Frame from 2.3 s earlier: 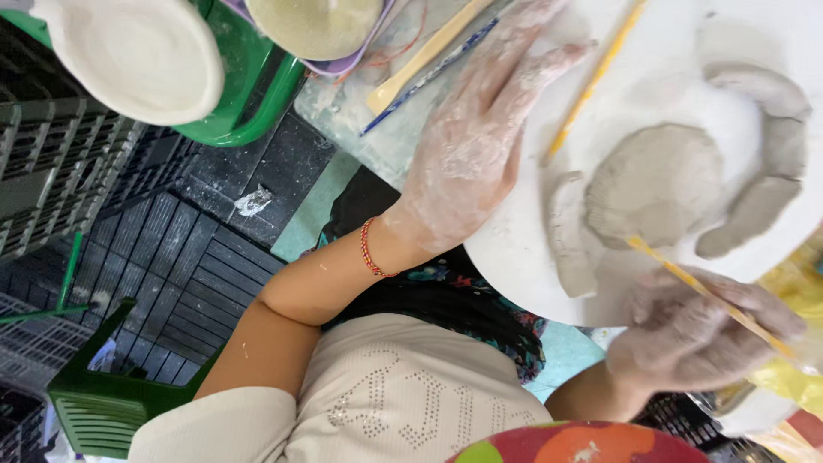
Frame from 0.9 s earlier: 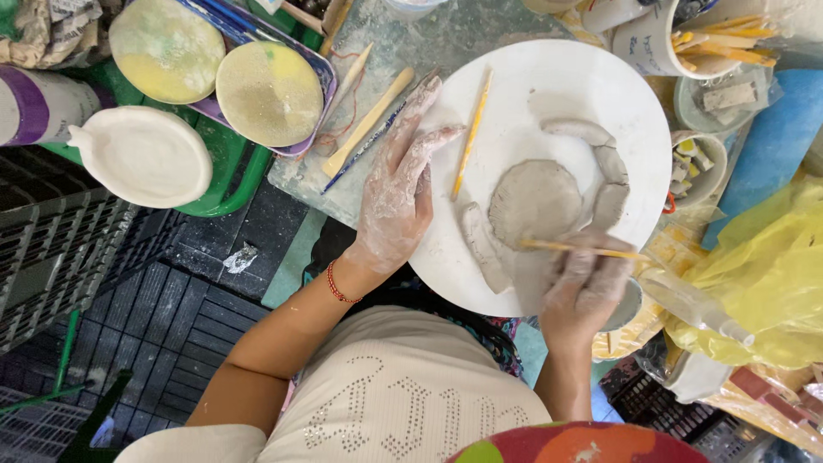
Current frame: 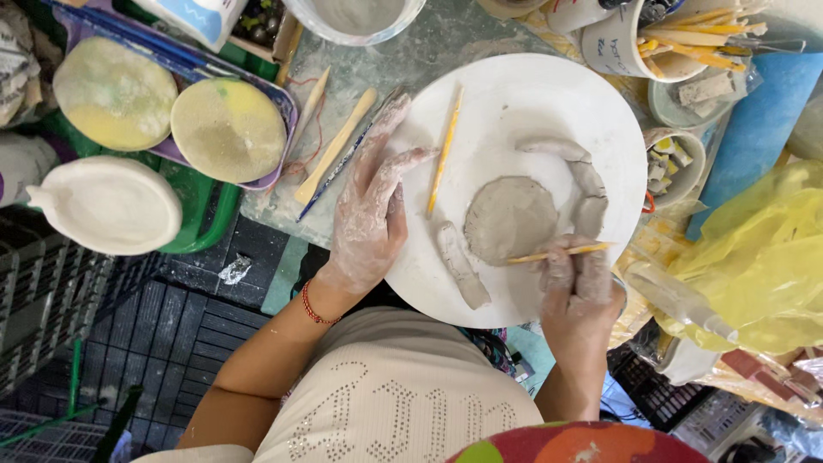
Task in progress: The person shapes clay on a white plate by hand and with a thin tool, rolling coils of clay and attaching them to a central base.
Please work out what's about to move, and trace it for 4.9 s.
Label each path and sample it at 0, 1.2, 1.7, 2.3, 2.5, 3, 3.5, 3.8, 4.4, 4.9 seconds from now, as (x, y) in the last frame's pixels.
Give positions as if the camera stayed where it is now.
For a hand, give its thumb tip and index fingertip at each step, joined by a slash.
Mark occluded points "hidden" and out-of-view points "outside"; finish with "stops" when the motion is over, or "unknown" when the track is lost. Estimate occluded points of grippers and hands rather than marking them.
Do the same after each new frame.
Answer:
round white turntable plate: (511, 189) (511, 189) (511, 189) (493, 199) (494, 193) (500, 202) (492, 199) stops
yellow sculpting tool with flat tip: (561, 253) (564, 247) (565, 242) (570, 246) (567, 234) (591, 246) (571, 210) (572, 214) (550, 201) (542, 210)
short clay coil: (459, 265) (459, 265) (459, 265) (459, 271) (463, 268) (518, 277) (502, 270) stops
long cracked clay coil: (586, 177) (586, 177) (586, 177) (572, 171) (569, 158) (516, 132) (504, 125) stops
thin pointed yellow tool: (445, 149) (445, 149) (445, 149) (428, 166) (423, 166) (424, 253) (418, 249) stops
left hand: (400, 187)/(424, 151) (393, 204)/(426, 164) (390, 204)/(417, 162) (392, 200)/(398, 158) (392, 205)/(382, 154) (388, 204)/(375, 156) (380, 205)/(377, 160) stops
right hand: (560, 252)/(561, 249) (556, 242)/(555, 240) (561, 240)/(569, 236) (569, 235)/(570, 232) (552, 235)/(557, 232) (592, 257)/(608, 252) (577, 220)/(578, 216) (573, 218)/(581, 215) (557, 224)/(570, 206) (547, 222)/(557, 220)

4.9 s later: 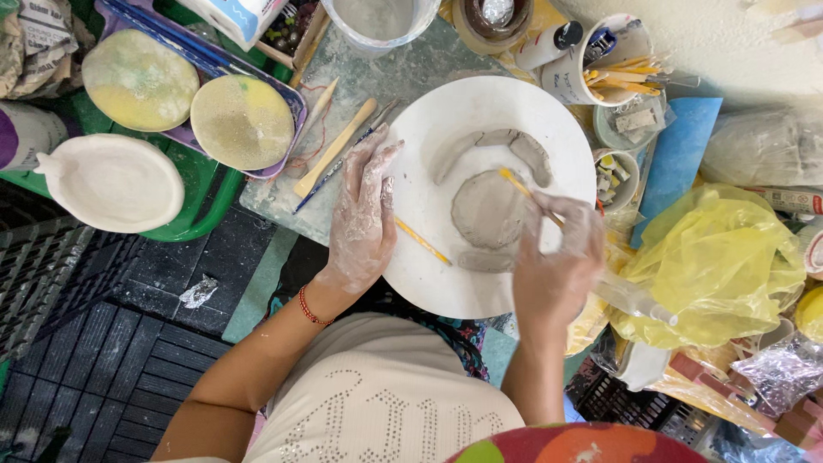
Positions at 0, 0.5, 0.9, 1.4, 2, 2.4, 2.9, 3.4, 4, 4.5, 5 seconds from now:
yellow sculpting tool with flat tip: (534, 198) (540, 213) (507, 197) (496, 207) (486, 213) (501, 225) (491, 216) (505, 216) (554, 225) (607, 239) (576, 220)
short clay coil: (492, 261) (492, 261) (492, 261) (492, 261) (492, 261) (492, 261) (492, 261) (492, 261) (492, 261) (492, 261) (511, 265)
left hand: (391, 181)/(397, 144) (390, 183)/(396, 145) (391, 183)/(397, 146) (392, 183)/(395, 145) (383, 181)/(385, 142) (382, 185)/(388, 145) (384, 187)/(390, 140) (384, 185)/(394, 143) (389, 184)/(395, 143) (441, 245)/(444, 214) (468, 277)/(490, 264)
right hand: (537, 209)/(547, 206) (534, 212)/(541, 210) (515, 214)/(526, 201) (501, 219)/(504, 210) (502, 234)/(501, 224) (509, 233)/(507, 223) (503, 233)/(496, 215) (510, 226)/(508, 212) (563, 228)/(566, 227) (604, 257)/(623, 235) (517, 289)/(542, 264)

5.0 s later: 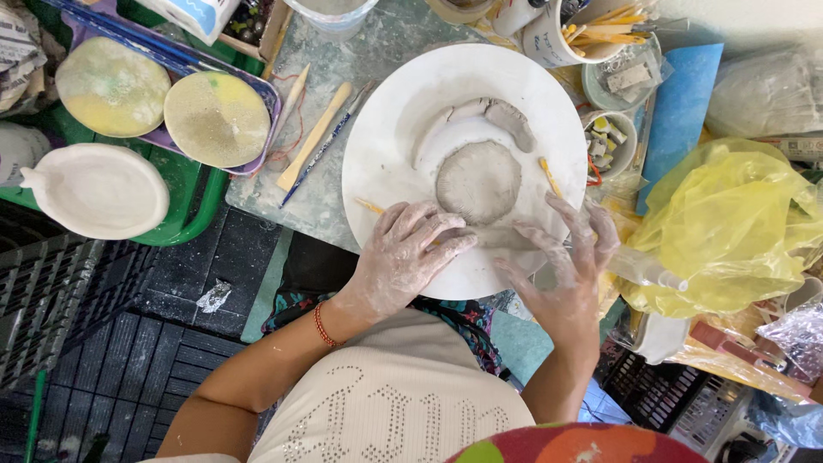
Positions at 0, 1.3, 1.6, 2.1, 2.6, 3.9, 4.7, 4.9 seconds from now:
yellow sculpting tool with flat tip: (553, 183) (594, 290) (605, 323) (601, 314) (563, 296) (545, 277) (534, 284) (543, 289)
short clay coil: (495, 238) (503, 283) (520, 270) (498, 274) (491, 272) stops
left hand: (450, 254)/(469, 238) (487, 292)/(506, 262) (508, 262)/(522, 263) (508, 249)/(507, 283) (502, 242)/(496, 280) (499, 236)/(495, 275) (499, 244)/(527, 256) (497, 246)/(522, 256)
right hand: (502, 261)/(521, 231) (600, 289)/(600, 281) (606, 325)/(614, 321) (605, 323)/(615, 319) (557, 289)/(573, 292) (547, 283)/(557, 279) (531, 290)/(543, 286) (542, 292)/(553, 287)

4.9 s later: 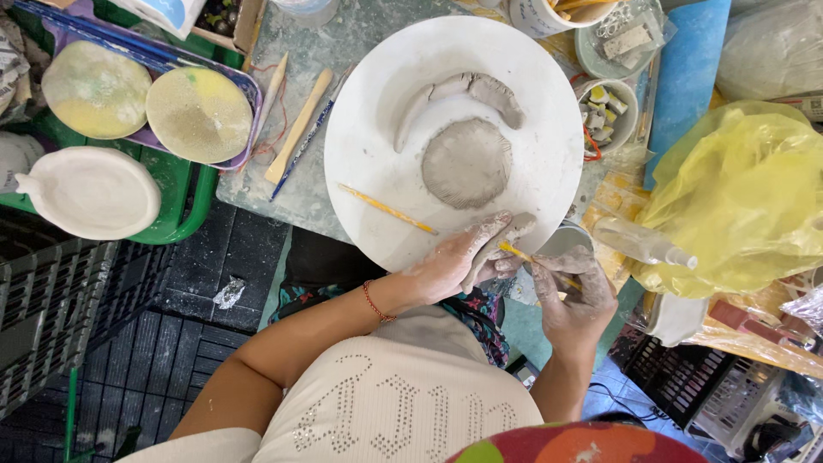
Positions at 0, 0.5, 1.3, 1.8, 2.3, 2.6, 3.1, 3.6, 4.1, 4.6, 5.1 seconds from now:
yellow sculpting tool with flat tip: (538, 264) (542, 258) (523, 268) (522, 273) (501, 274) (498, 278) (507, 281) (497, 292) (498, 291) (496, 296) (481, 292)
short clay coil: (489, 246) (483, 241) (483, 240) (481, 239) (483, 239) (479, 237) (478, 237) (481, 234) (475, 233) (470, 224) (469, 226)
left hand: (490, 223)/(517, 232) (488, 214)/(524, 224) (479, 215)/(514, 221) (482, 212)/(522, 222) (484, 215)/(523, 224) (481, 210)/(524, 222) (486, 204)/(525, 223) (487, 205)/(528, 219) (480, 200)/(515, 210) (467, 190)/(510, 211) (469, 193)/(510, 204)
right hand: (537, 267)/(548, 262) (540, 263)/(553, 261) (523, 269)/(533, 265) (526, 273)/(541, 270) (512, 283)/(522, 279) (510, 282)/(518, 277) (511, 288)/(518, 280) (509, 297)/(520, 292) (507, 294)/(513, 286) (502, 293)/(511, 291) (493, 297)/(501, 290)

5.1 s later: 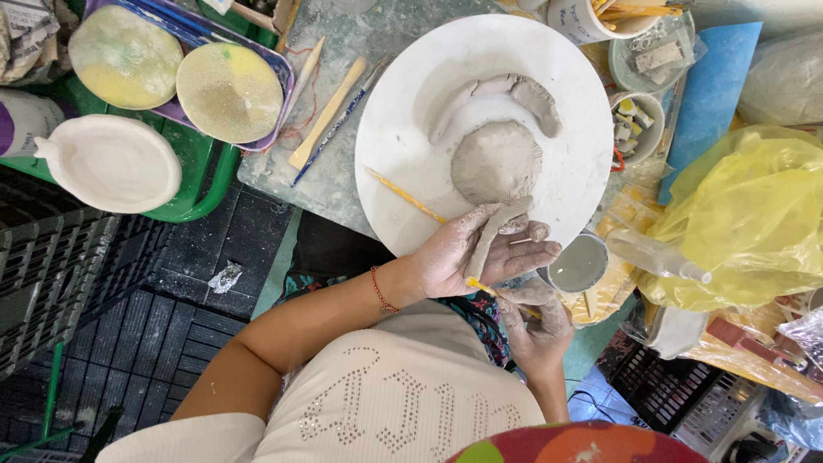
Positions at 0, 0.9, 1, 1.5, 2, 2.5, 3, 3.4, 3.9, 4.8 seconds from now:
yellow sculpting tool with flat tip: (503, 298) (546, 301) (550, 294) (589, 200) (627, 176) stops
short clay coil: (490, 231) (460, 245) (444, 233) (437, 214) (484, 223) (479, 203) (480, 203) (481, 201) (478, 203) (474, 206)
left hand: (493, 198)/(534, 212) (462, 210)/(499, 225) (441, 200)/(473, 224) (444, 230)/(432, 212) (440, 217)/(478, 192) (442, 198)/(458, 186) (424, 186)/(443, 181) (434, 180)/(460, 172) (439, 202)/(476, 157) (443, 133)/(442, 95)
right hand: (506, 303)/(514, 297) (544, 298)/(553, 298) (558, 293)/(567, 293) (552, 232)/(592, 194) (507, 247)/(522, 235) (506, 218)/(527, 195) (511, 226)/(516, 209) (516, 221)/(531, 194) (505, 236)/(534, 195) (559, 272)/(589, 252)

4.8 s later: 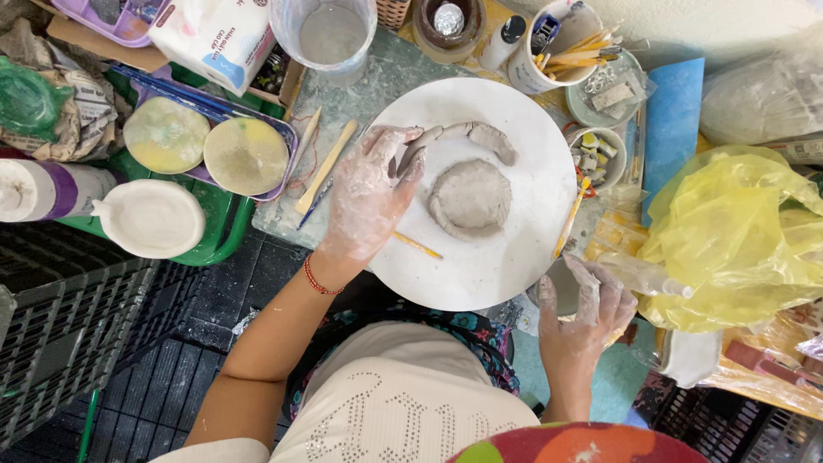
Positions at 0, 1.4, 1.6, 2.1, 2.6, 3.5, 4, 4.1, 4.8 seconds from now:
yellow sculpting tool with flat tip: (572, 216) (615, 303) (606, 304) (602, 315) (518, 352) (466, 331) (481, 334) (467, 337) (454, 345)
long cracked clay coil: (455, 130) (409, 141) (450, 216) (498, 274) (525, 281) (515, 260) (504, 260) (508, 256) (511, 257)
left hand: (419, 168)/(414, 137) (411, 92)/(446, 111) (449, 168)/(486, 203) (512, 231)/(535, 257) (535, 235)/(563, 253) (521, 214)/(553, 229) (510, 205)/(553, 226) (496, 223)/(525, 216) (496, 223)/(526, 215)
right hand: (544, 284)/(568, 263) (623, 315)/(630, 308) (610, 316)/(614, 307) (596, 322)/(609, 324) (520, 358)/(536, 354) (496, 342)/(505, 340) (499, 339)/(514, 337) (501, 345)/(518, 341) (494, 346)/(512, 345)

